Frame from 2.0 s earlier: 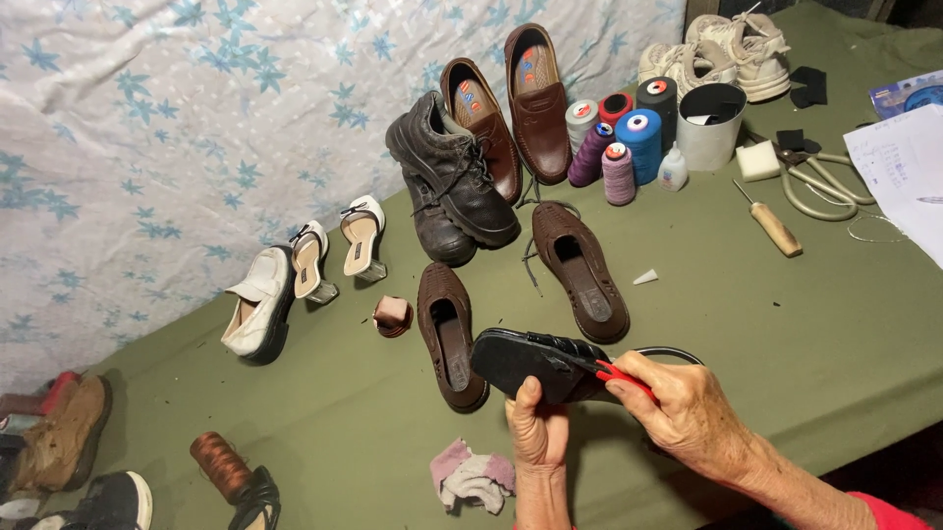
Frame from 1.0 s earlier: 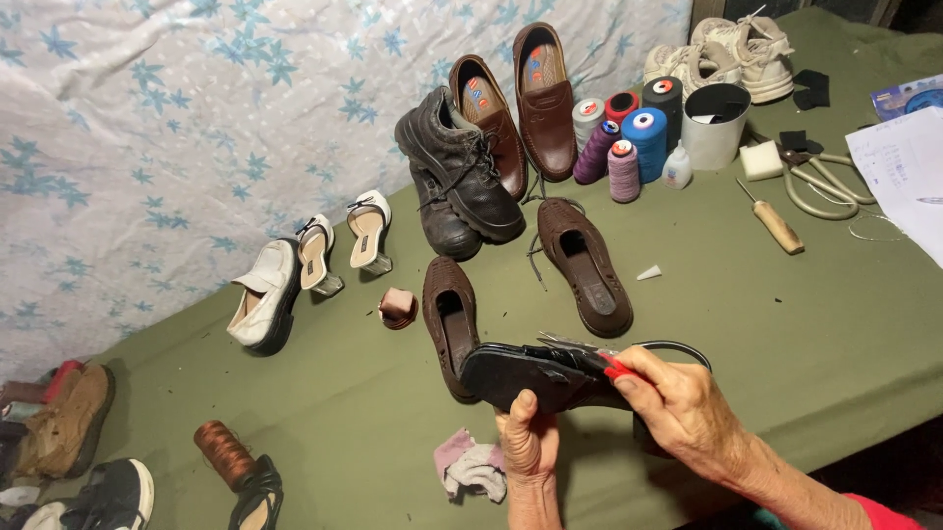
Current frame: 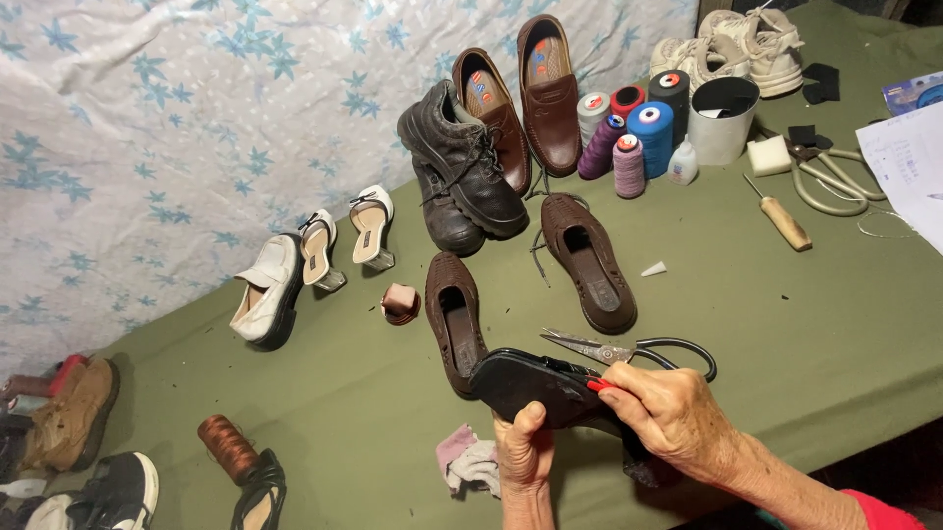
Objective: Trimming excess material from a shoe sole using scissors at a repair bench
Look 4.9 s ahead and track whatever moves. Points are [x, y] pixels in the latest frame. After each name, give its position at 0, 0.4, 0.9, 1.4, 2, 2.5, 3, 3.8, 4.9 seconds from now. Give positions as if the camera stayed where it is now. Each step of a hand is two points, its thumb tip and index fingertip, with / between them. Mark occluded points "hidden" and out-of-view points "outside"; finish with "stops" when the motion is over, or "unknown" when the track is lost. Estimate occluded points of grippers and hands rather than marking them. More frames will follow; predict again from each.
black block-heel sandal: [563, 395] [541, 423] [528, 436] [539, 430] [542, 426] [554, 424] [546, 417] [537, 416] [539, 401]
red thread snips: [600, 386] [716, 315] [743, 331] stops
large black-handled scissors: [631, 353] [631, 353] [628, 356] [622, 370] [639, 371] [572, 345] [545, 349] [602, 380] [634, 425]
left hand: [540, 406]/[520, 370] [506, 422]/[487, 384] [493, 427]/[472, 389] [509, 426]/[485, 403] [534, 410]/[528, 395] [547, 407]/[539, 395] [538, 397]/[530, 377] [516, 402]/[506, 377] [510, 402]/[485, 372]
right hand: [606, 388]/[621, 402] [705, 331]/[723, 319] [681, 369]/[661, 357] [654, 400]/[658, 363] [683, 428]/[643, 377] [591, 384]/[584, 323] [573, 382]/[563, 332] [629, 412]/[609, 360] [642, 489]/[639, 414]

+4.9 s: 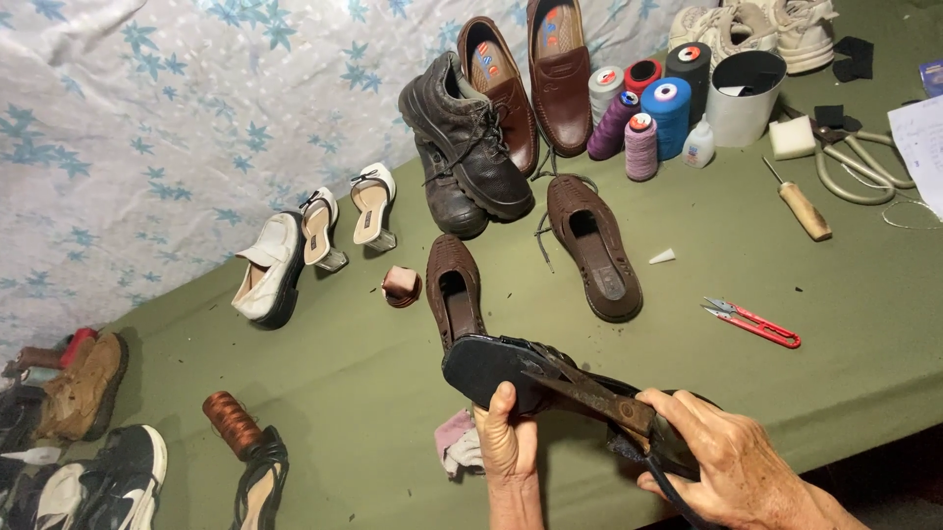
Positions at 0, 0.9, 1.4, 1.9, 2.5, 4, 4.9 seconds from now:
black block-heel sandal: [539, 386] [539, 392] [540, 393] [541, 399] [544, 399] [549, 401] [549, 406]
left hand: [509, 386]/[485, 355] [519, 392]/[496, 360] [516, 392]/[495, 361] [523, 398]/[501, 364] [528, 399]/[503, 366] [526, 404]/[499, 370] [530, 404]/[517, 371]

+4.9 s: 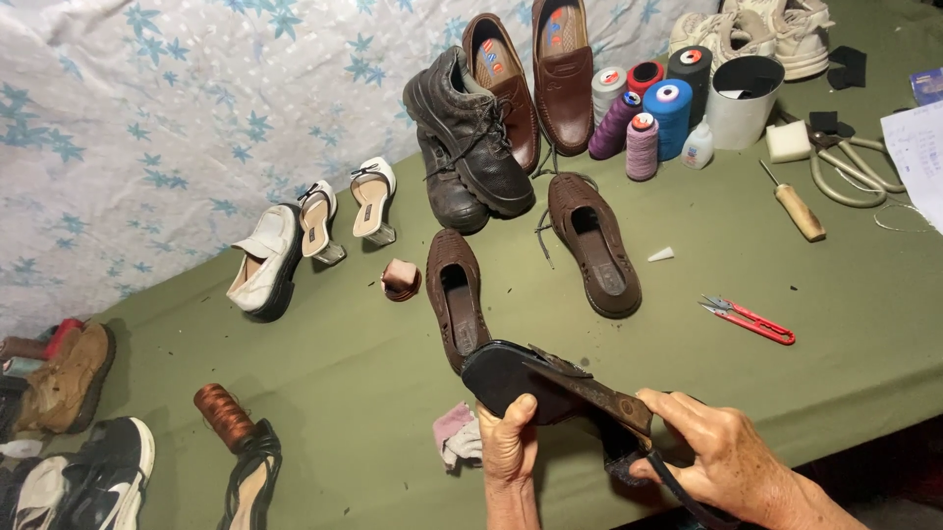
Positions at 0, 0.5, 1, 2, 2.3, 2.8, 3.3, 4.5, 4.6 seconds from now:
large black-handled scissors: [632, 412] [632, 412] [630, 410] [626, 408] [689, 379] [643, 404] [642, 403] [640, 410] [639, 410]
right hand: [629, 469]/[637, 405] [628, 465]/[636, 402] [620, 468]/[632, 403] [621, 454]/[627, 399] [679, 408]/[663, 374] [632, 467]/[652, 388] [632, 467]/[650, 390] [630, 469]/[642, 402] [631, 465]/[640, 402]

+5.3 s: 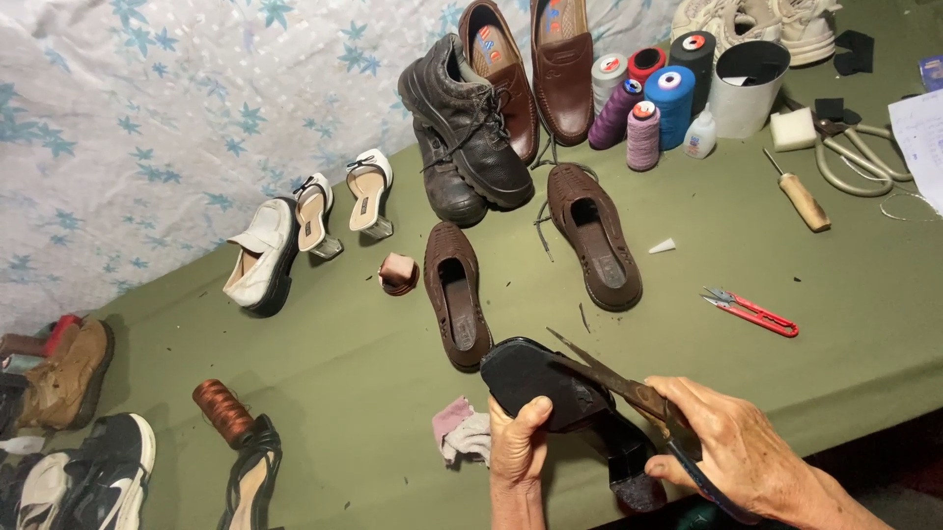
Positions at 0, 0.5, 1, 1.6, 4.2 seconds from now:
black block-heel sandal: [572, 403] [572, 405] [573, 406] [564, 429] [563, 382]
large black-handled scissors: [650, 402] [643, 406] [639, 412] [645, 361] [679, 354]
left hand: [546, 403]/[519, 369] [554, 402]/[534, 364] [553, 401]/[529, 367] [533, 424]/[506, 395] outside/[445, 504]
right hand: [641, 462]/[644, 394] [633, 471]/[650, 390] [628, 465]/[645, 406] [650, 391]/[660, 346] [556, 351]/[551, 335]

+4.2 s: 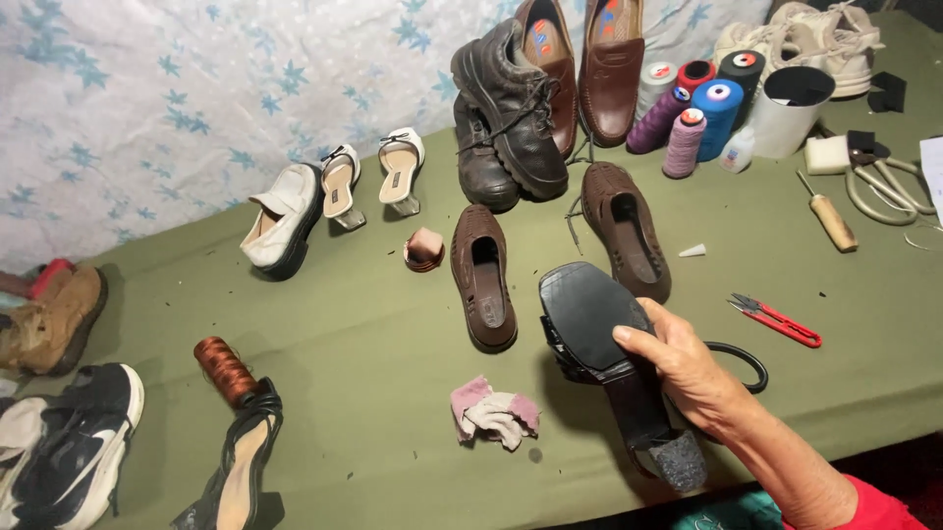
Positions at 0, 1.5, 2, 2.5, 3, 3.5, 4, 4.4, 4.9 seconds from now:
black block-heel sandal: [617, 361] [604, 363] [605, 360] [604, 361] [611, 351] [610, 351] [605, 360] [588, 382] [594, 390]
left hand: outside/[470, 476] [579, 345]/[563, 324] [585, 343]/[565, 318] [587, 339]/[568, 315] [594, 339]/[586, 317] [596, 340]/[581, 317] [583, 345]/[576, 330] [562, 367]/[561, 335] [559, 391]/[567, 353]
right hand: [617, 329]/[606, 316] [629, 348]/[644, 356] [627, 344]/[643, 354] [621, 332]/[621, 318] [621, 324]/[643, 336] [615, 313]/[611, 312] [626, 293]/[615, 286] [667, 328]/[674, 342] [616, 403]/[614, 355]

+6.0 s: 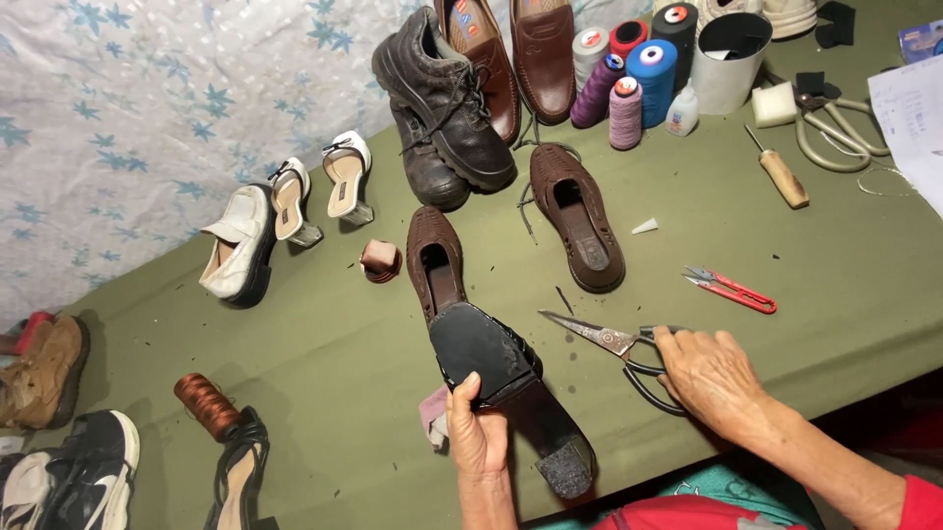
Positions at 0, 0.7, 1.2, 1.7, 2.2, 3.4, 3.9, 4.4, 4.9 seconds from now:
black block-heel sandal: [510, 386] [514, 383] [516, 388] [526, 382] stops
large black-handled scissors: [631, 347] [625, 347] [630, 365] [658, 373] [623, 404] [615, 405] [615, 410] [614, 413] [615, 418]
left hand: [477, 377]/[465, 354] [483, 375]/[473, 352] [483, 386]/[466, 355] [485, 375]/[484, 343] [493, 375]/[483, 343] [491, 377]/[480, 352] [496, 378]/[481, 351] [505, 381]/[487, 348] [504, 386]/[488, 355]
right hand: [672, 370]/[663, 336] [667, 380]/[659, 339] [665, 387]/[633, 359] [652, 441]/[627, 374] [638, 456]/[632, 387] [619, 464]/[619, 377] [626, 471]/[612, 393] [618, 471]/[607, 396] [629, 477]/[608, 403]

